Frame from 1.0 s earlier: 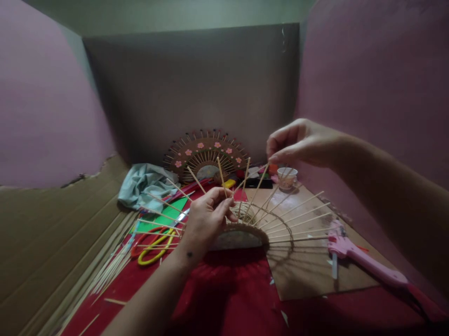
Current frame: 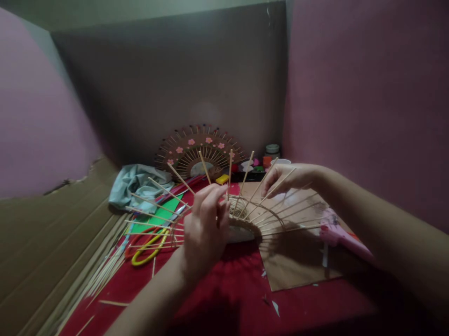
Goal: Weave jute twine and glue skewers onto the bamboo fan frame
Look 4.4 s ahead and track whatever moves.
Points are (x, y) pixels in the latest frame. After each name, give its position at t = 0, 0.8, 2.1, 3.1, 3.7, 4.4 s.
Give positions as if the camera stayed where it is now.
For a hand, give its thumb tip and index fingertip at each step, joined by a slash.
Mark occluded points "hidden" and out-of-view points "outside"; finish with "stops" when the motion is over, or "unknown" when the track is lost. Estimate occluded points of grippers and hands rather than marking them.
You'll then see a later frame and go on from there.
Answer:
bamboo skewer fan frame: (230, 222) (217, 263) (212, 240) (205, 237) (206, 236) (209, 235)
ball of jute twine: (236, 210) (228, 217) (204, 190) stops
left hand: (226, 204)/(223, 185) (228, 272)/(238, 265) (212, 268)/(219, 255) (204, 259)/(211, 249) (208, 263)/(213, 250) (208, 263)/(218, 254)
right hand: (267, 199)/(265, 198) (239, 230)/(221, 199) (236, 256)/(238, 258) (271, 268)/(266, 276) (264, 268)/(259, 273) (259, 297)/(247, 303)

